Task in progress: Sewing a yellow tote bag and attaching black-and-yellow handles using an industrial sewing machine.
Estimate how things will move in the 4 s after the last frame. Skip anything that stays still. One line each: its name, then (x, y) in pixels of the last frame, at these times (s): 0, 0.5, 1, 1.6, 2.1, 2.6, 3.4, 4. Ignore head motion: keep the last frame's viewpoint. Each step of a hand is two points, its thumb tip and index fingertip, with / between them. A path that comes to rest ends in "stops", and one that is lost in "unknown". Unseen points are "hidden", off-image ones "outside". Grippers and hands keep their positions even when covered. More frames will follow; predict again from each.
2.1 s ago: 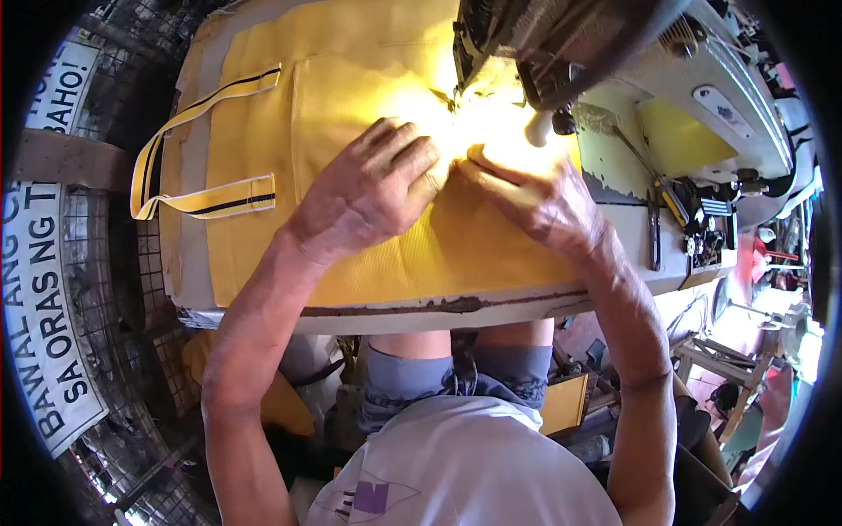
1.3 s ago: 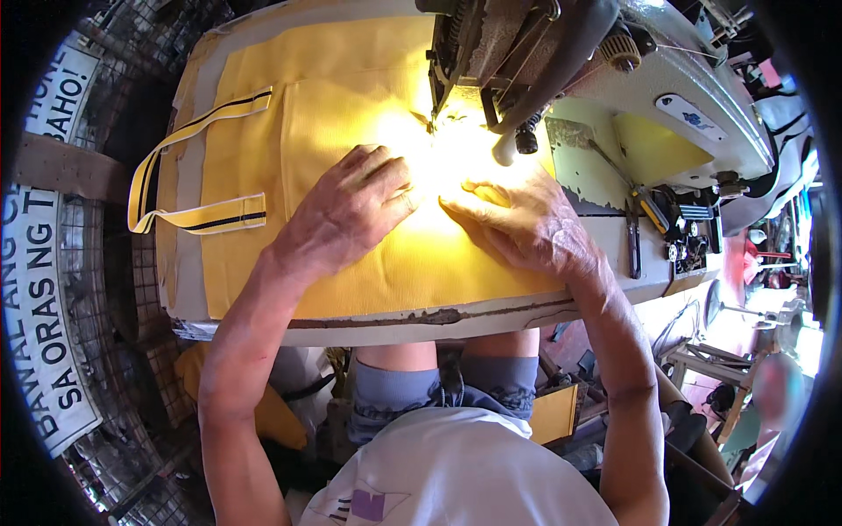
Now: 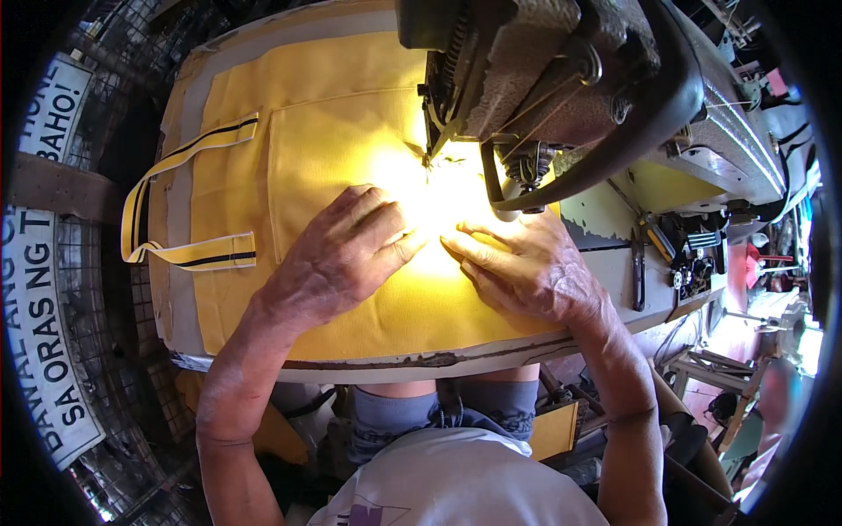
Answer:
yellow tote bag panel with striped handle: (368, 191) (366, 188) (365, 189) (359, 194) (361, 166) (360, 157) stops
left hand: (397, 260)/(421, 234) (397, 259)/(420, 233) (394, 256)/(415, 230) (415, 295)/(422, 233) (413, 266)/(418, 193) (413, 252)/(417, 181) (412, 241)/(417, 171) (412, 241)/(415, 171)
right hand: (479, 277)/(453, 241) (473, 264)/(453, 235) (466, 273)/(450, 239) (471, 278)/(456, 241) (476, 239)/(455, 202) (779, 122)/(778, 109) (776, 157)/(773, 134) (780, 159)/(776, 129)

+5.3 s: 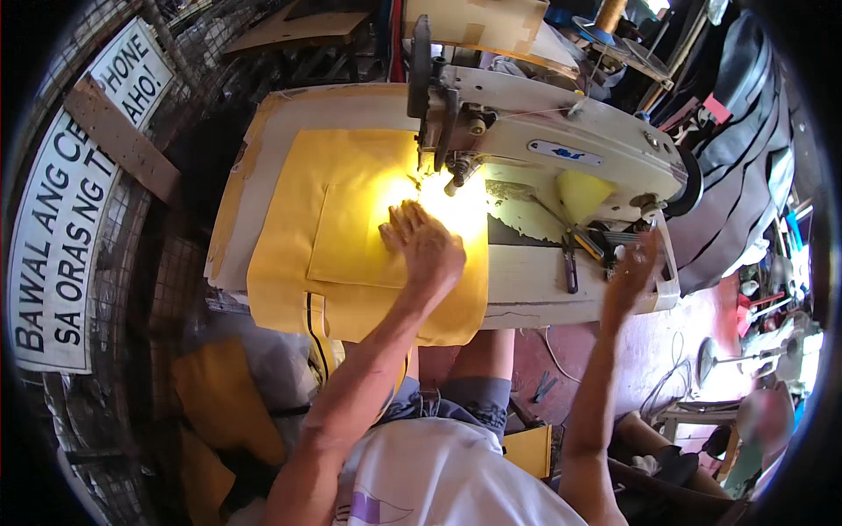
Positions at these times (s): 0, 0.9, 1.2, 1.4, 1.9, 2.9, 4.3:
left hand: (447, 237)/(413, 205) (401, 276)/(403, 253) (416, 293)/(423, 278) (414, 289)/(417, 284) (406, 263)/(413, 251) (357, 218)/(374, 212) (360, 214)/(356, 210)
right hand: (627, 249)/(641, 231) (462, 304)/(461, 292) (459, 305)/(460, 291) (457, 306)/(459, 294) (455, 307)/(461, 294) (414, 211)/(408, 199) (397, 217)/(393, 211)

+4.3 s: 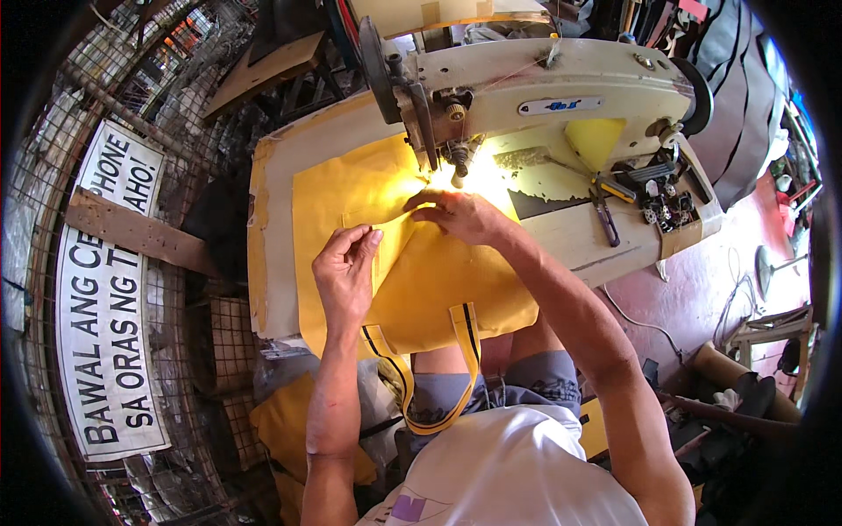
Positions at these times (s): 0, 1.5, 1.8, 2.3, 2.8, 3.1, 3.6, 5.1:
yellow tote bag panel with striped handle: (401, 250) (399, 248) (401, 249) (401, 251) (398, 247) (399, 249) (400, 247) (398, 225)
left hand: (377, 232)/(373, 229) (380, 233)/(377, 225) (441, 271)/(437, 261) (453, 294)/(456, 279) (458, 290)/(456, 280) (461, 290)/(457, 281) (446, 290)/(448, 282) (441, 245)/(434, 211)
right hand: (417, 221)/(411, 216) (401, 225)/(399, 221) (473, 253)/(468, 234) (493, 291)/(487, 278) (496, 297)/(488, 284) (496, 295)/(489, 283) (475, 304)/(467, 283) (480, 273)/(458, 248)

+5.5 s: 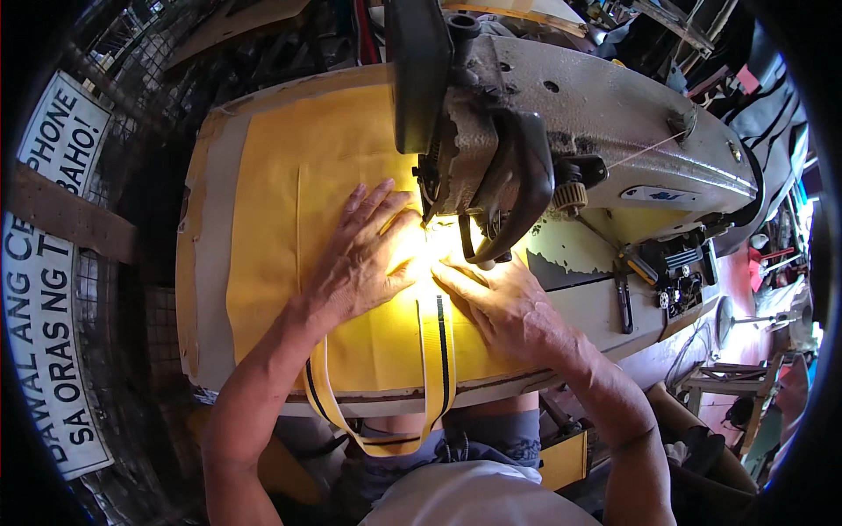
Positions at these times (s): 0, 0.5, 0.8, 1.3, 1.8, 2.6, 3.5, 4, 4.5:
yellow tote bag panel with striped handle: (368, 237) (367, 219) (368, 219) (370, 217) (368, 212) (367, 218) (364, 217) (358, 209) (359, 217)
left hand: (420, 265)/(416, 220) (411, 269)/(418, 250) (414, 266)/(424, 248) (412, 249)/(422, 232) (416, 259)/(424, 234) (432, 275)/(426, 234) (435, 290)/(430, 244) (430, 280)/(428, 236) (432, 293)/(427, 243)
right hand: (462, 302)/(443, 273) (469, 286)/(440, 254) (465, 280)/(436, 251) (499, 278)/(481, 251) (660, 281)/(681, 257) (658, 280)/(665, 258) (655, 280)/(678, 256) (655, 281)/(676, 257) (656, 281)/(671, 258)

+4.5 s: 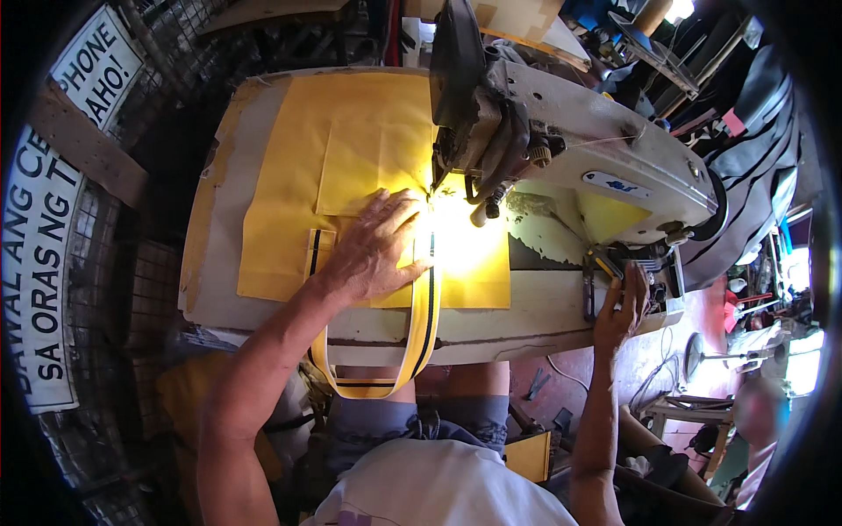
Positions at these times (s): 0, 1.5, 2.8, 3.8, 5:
yellow tote bag panel with striped handle: (375, 187) (328, 217) (273, 243) (262, 241) (219, 268)
black thread snips: (588, 289) (588, 289) (394, 261) (471, 274) (548, 275)
left hand: (427, 260)/(428, 216) (382, 275)/(374, 218) (389, 225)/(389, 218) (343, 288)/(333, 267) (304, 303)/(288, 283)
right hand: (622, 281)/(636, 262) (716, 195)/(716, 182) (425, 280)/(416, 255) (460, 271)/(473, 254) (550, 259)/(561, 241)

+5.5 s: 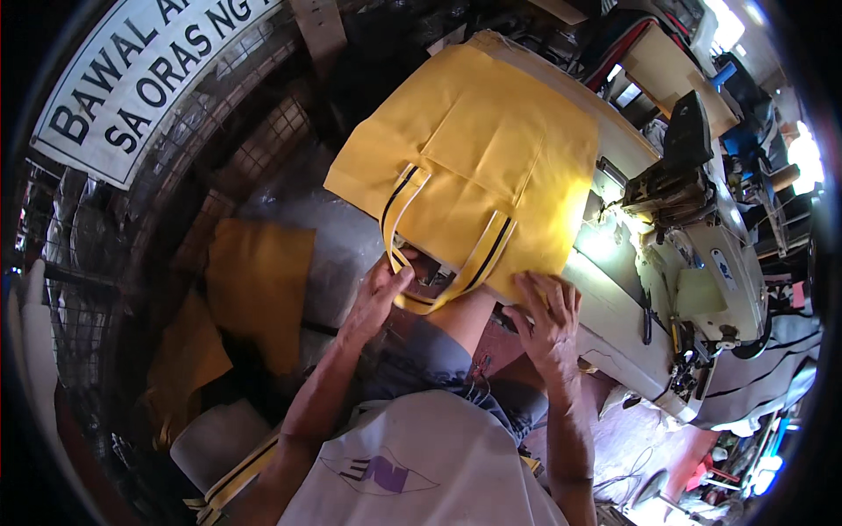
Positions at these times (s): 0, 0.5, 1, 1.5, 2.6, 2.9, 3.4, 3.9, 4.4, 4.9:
yellow tote bag panel with striped handle: (474, 171) (467, 187) (463, 188) (262, 256) (173, 367) (173, 372) (193, 357) stops
plain yellow fabric panel: (261, 287) (261, 287) (261, 287) (261, 287) (261, 287) (261, 287) (259, 278) (257, 275) (250, 273) (463, 234)
left hand: (406, 269)/(412, 259) (425, 252)/(411, 232) (423, 234)/(399, 212) (154, 266)/(149, 253) (188, 355)/(189, 354) (223, 365)/(219, 362) (314, 293)/(301, 284) (303, 272)/(295, 268) (234, 267)/(226, 263) (468, 345)/(472, 334)
right hand: (520, 308)/(528, 275) (510, 332)/(519, 305) (611, 300)/(614, 290) (620, 293)/(623, 282) (625, 289)/(628, 279) (624, 289)/(627, 279) (620, 297)/(622, 287) (630, 308)/(633, 297) (660, 342)/(668, 332) (585, 308)/(591, 273)

